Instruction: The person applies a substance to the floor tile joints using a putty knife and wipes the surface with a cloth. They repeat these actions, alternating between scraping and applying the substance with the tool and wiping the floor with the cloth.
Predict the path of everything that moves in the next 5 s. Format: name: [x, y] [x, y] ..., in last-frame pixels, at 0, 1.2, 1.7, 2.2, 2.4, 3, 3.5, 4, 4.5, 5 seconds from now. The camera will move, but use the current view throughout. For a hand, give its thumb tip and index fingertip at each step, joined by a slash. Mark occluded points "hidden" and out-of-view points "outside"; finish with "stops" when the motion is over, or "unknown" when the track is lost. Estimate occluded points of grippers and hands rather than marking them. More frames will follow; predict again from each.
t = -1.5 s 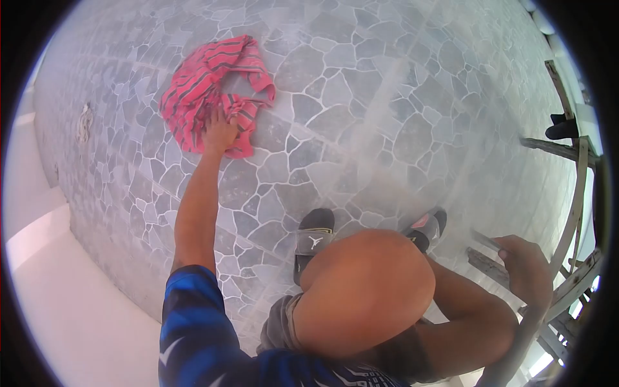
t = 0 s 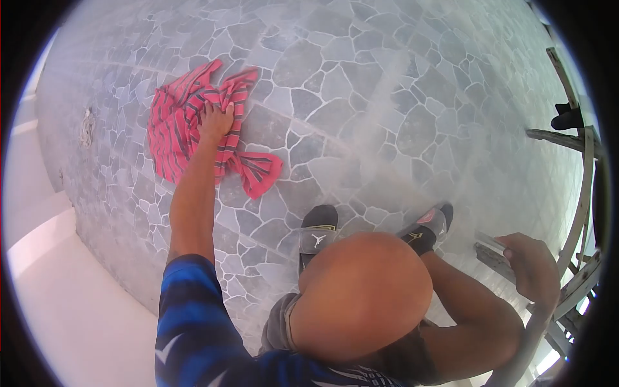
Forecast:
pink striped cloth: [193, 124] [319, 128] [314, 125] [360, 70] [365, 94] [371, 58] [360, 57] [359, 89] [336, 131] [370, 101]
flat metal putty knife: [491, 242] [497, 274] [516, 274] [511, 278] [515, 272] [518, 259] [520, 250] [527, 251] [529, 256] [517, 268]
left hand: [245, 122]/[237, 100] [364, 191]/[374, 167] [347, 186]/[356, 162] [409, 71]/[404, 51] [394, 119]/[398, 96] [412, 77]/[413, 56] [412, 69]/[411, 48] [400, 97]/[406, 74] [372, 161]/[381, 131] [399, 124]/[404, 99]
right hand: [512, 256]/[506, 243] [516, 287]/[516, 271] [526, 286]/[528, 270] [509, 282]/[512, 267] [516, 272]/[518, 256] [519, 260]/[521, 243] [521, 256]/[524, 238] [524, 254]/[526, 236] [521, 261]/[524, 243] [518, 278]/[522, 259]

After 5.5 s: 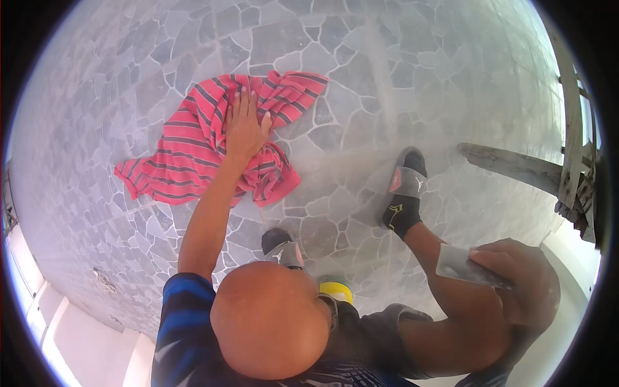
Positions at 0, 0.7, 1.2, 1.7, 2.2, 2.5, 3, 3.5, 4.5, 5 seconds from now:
pink striped cloth: [213, 137] [214, 160] [212, 156] [214, 154] [201, 230] [202, 173] [217, 216] [214, 113] [284, 171] [222, 181]
flat metal putty knife: [468, 267] [466, 277] [474, 272] [447, 311] [456, 322] [457, 295] [459, 301] [464, 277] [487, 278] [490, 276]
left hand: [266, 118]/[250, 94] [270, 143]/[255, 117] [267, 126]/[251, 100] [262, 118]/[243, 95] [261, 227]/[243, 207] [251, 130]/[231, 110] [269, 215]/[253, 195] [236, 59]/[215, 45] [361, 188]/[371, 162] [270, 206]/[273, 178]
right hand: [500, 275]/[501, 249] [503, 285]/[504, 259] [492, 289]/[505, 272] [465, 308]/[479, 300] [473, 323]/[480, 321] [469, 295]/[475, 287] [465, 301]/[470, 292] [458, 276]/[461, 263] [502, 295]/[503, 282] [497, 294]/[504, 278]

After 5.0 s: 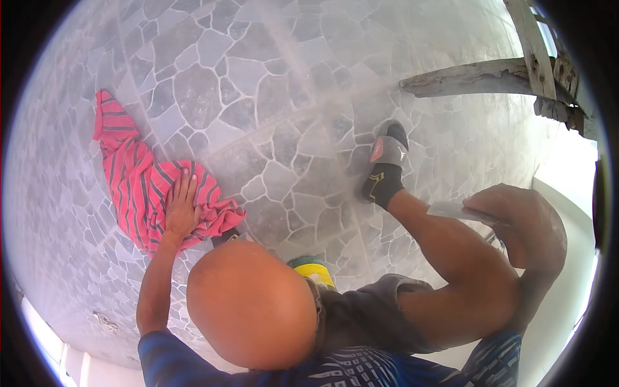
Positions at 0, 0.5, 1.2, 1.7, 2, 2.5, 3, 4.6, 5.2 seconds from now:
pink striped cloth: [150, 189] [245, 107] [229, 117] [125, 237] [126, 271] [338, 148] [195, 154] [146, 283] [142, 164]
flat metal putty knife: [459, 212] [450, 211] [458, 220] [469, 205] [474, 206] [490, 222] [494, 236] [378, 141] [325, 128]
left hand: [204, 201]/[196, 172] [315, 144]/[325, 113] [318, 145]/[331, 117] [138, 229]/[128, 226] [189, 208]/[185, 196] [186, 192]/[220, 182] [19, 179]/[51, 157] [106, 302]/[99, 298] [88, 278]/[92, 272]
right hand: [481, 240]/[485, 209] [475, 214]/[479, 187] [466, 234]/[483, 214] [492, 214]/[491, 199] [497, 219]/[498, 206] [506, 233]/[508, 229] [509, 248]/[511, 242] [372, 153]/[368, 150] [336, 119]/[335, 119]

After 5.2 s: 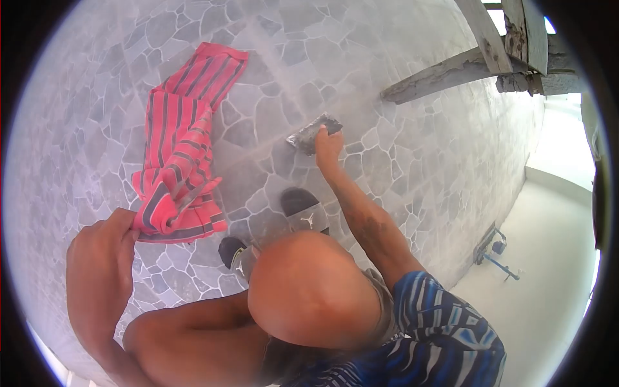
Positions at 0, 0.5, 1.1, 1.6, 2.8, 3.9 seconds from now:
pink striped cloth: [182, 150] [166, 158] [168, 193] [168, 178] [187, 236] [218, 143]
flat metal putty knife: [313, 135] [309, 137] [335, 104] [327, 113] [343, 115] [99, 290]
left hand: [125, 235]/[128, 232] [109, 242]/[111, 240] [102, 271]/[100, 273] [109, 253]/[106, 255] [131, 264]/[125, 247] [86, 311]/[85, 309]
right hand: [322, 127]/[321, 127] [322, 124]/[322, 124] [337, 97]/[340, 93] [327, 121]/[327, 106] [365, 123]/[357, 107] [225, 173]/[218, 147]

